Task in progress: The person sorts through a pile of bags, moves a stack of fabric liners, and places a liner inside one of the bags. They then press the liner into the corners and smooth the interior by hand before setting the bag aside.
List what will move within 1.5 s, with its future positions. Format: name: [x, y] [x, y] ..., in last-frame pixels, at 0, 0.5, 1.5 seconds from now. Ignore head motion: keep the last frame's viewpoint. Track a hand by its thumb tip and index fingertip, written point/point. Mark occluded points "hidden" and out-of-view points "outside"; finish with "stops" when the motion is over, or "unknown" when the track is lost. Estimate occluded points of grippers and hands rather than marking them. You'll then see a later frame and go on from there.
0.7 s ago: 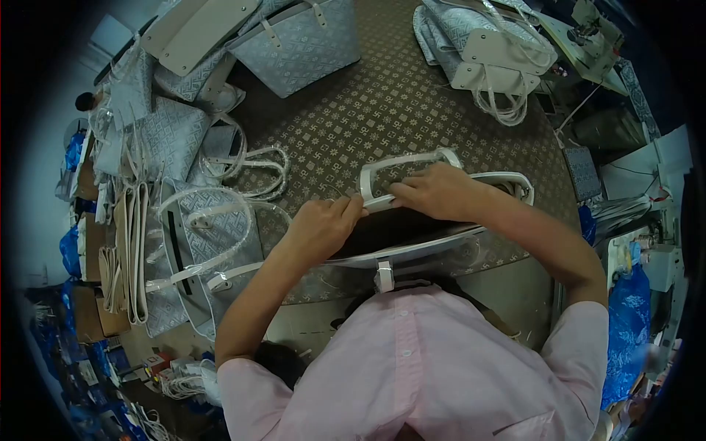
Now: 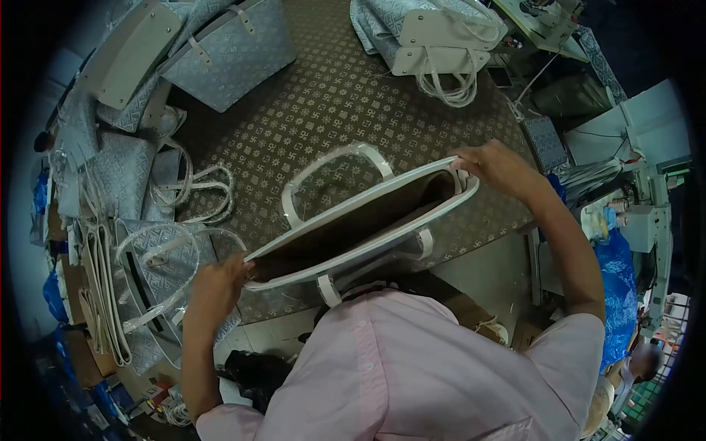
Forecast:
light gray tote bag with white handles: [360, 229] [339, 240] [364, 246]
left hand: [245, 269]/[244, 260] [230, 265]/[235, 260] [250, 289]/[248, 264]
right hand: [453, 167]/[452, 156] [453, 172]/[460, 182] [461, 190]/[453, 185]

